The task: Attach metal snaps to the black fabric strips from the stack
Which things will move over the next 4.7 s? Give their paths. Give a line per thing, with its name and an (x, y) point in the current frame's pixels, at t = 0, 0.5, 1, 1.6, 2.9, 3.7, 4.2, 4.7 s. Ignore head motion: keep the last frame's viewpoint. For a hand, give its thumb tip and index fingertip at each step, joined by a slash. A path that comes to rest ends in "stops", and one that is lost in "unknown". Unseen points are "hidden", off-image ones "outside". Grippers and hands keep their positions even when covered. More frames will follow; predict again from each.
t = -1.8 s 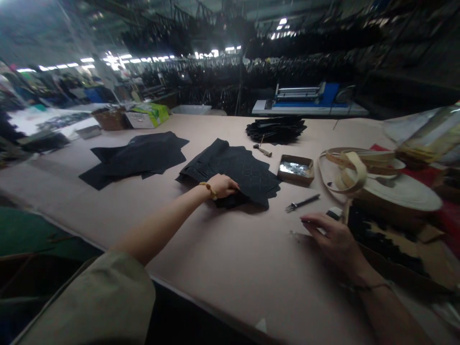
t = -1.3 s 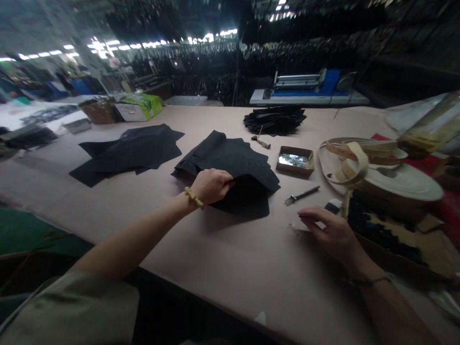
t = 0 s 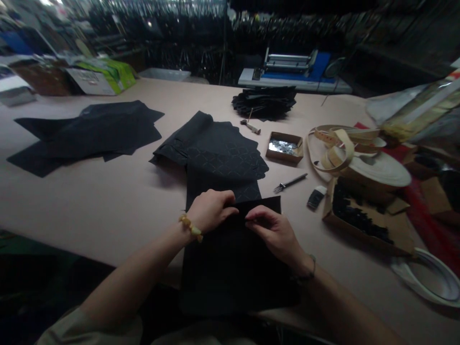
black fabric piece: (237, 259) (256, 258) (256, 254) (261, 237) (267, 246) (261, 248) stops
small metal snap: (247, 220) (251, 222) (253, 222) (258, 220) (258, 228) (253, 234) stops
left hand: (236, 210)/(231, 206) (247, 217)/(248, 216) (250, 214)/(248, 214) (253, 211)/(254, 213) (252, 232)/(255, 225) (246, 237)/(252, 234) (246, 239)/(251, 237) (248, 235)/(253, 235)
right hand: (247, 222)/(246, 219) (252, 223)/(250, 221) (253, 220)/(254, 217) (255, 217)/(260, 214) (268, 227)/(263, 232) (266, 234)/(261, 240) stops

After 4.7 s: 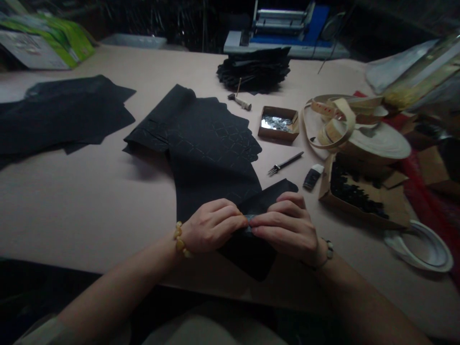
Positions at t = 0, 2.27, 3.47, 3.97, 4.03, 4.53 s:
black fabric piece: (257, 243) hidden (88, 125) stops
black fabric piece: (214, 184) (214, 184) (214, 184) (191, 167) (179, 161) (182, 191)
small metal snap: (249, 222) hidden hidden (68, 125) stops

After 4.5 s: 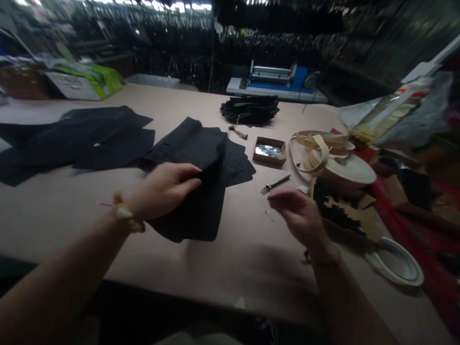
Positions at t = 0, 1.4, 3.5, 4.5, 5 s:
black fabric piece: (194, 196) (243, 205) (242, 203) (132, 129) (80, 145)
small metal snap: (269, 198) (246, 217) (248, 222) hidden hidden
left hand: (201, 186)/(200, 182) (242, 215)/(248, 214) (241, 228)/(245, 225) (115, 101)/(110, 124) (197, 143)/(192, 139)
right hand: (274, 201)/(272, 197) (246, 219)/(250, 215) (256, 225)/(251, 226) (304, 184)/(314, 178) unknown

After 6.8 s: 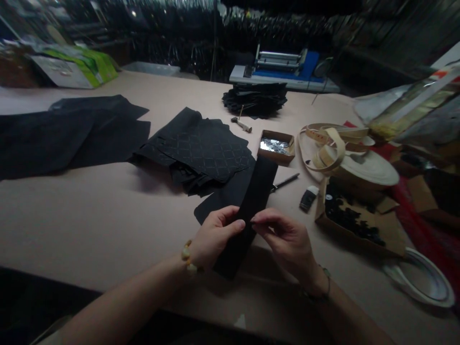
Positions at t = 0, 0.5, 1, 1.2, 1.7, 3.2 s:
small metal snap: (252, 223) (254, 223) (256, 224) (256, 223) (255, 229) (255, 234)
left hand: (251, 222)/(253, 216) (250, 219)/(254, 218) (247, 224)/(254, 220) (249, 228)/(253, 225) (247, 238)/(253, 235) (247, 238)/(250, 231)
right hand: (255, 225)/(255, 222) (256, 223)/(259, 221) (255, 223)/(261, 221) (255, 224)/(261, 221) (265, 230)/(260, 239) (268, 235)/(264, 243)

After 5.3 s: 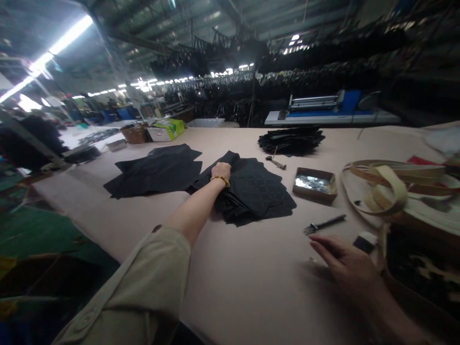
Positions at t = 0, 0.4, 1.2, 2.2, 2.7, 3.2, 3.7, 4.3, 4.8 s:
black fabric piece: (252, 184) (266, 184) (299, 237) (303, 237) (303, 240) (303, 244) (298, 242) (292, 242) (284, 249)
small metal snap: (310, 240) (296, 252) (289, 254) (294, 258) (293, 260) (293, 259) (293, 263) (294, 270) (291, 290)
left hand: (236, 172)/(233, 168) (254, 183)/(262, 173) (288, 250)/(287, 250) (290, 251)/(291, 253) (291, 261)/(291, 260) (284, 267)/(292, 265) (282, 270)/(291, 266) (281, 269)/(290, 266) (280, 286)/(281, 288)
right hand: (315, 243)/(313, 237) (302, 257)/(297, 252) (293, 262)/(291, 254) (292, 260)/(297, 256) (290, 261)/(295, 260) (305, 272)/(300, 267) (309, 274)/(302, 280) (308, 278)/(305, 284) (299, 294)/(306, 306)

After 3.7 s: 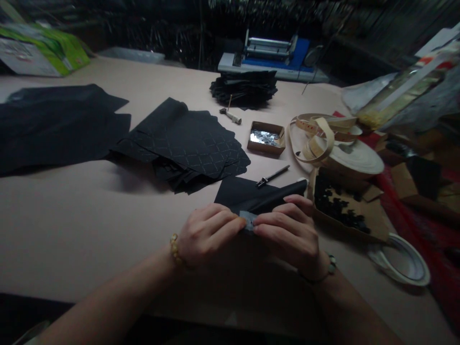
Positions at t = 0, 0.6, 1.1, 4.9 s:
black fabric piece: (255, 199) (249, 201) (241, 208) (0, 123)
small metal snap: (249, 221) (250, 228) (247, 247) hidden
left hand: (238, 231)/(248, 225) (237, 230)/(246, 224) (236, 246)/(238, 246) unknown
right hand: (264, 227)/(257, 235) (263, 233)/(260, 239) (254, 250)/(261, 258) (329, 186)/(331, 186)

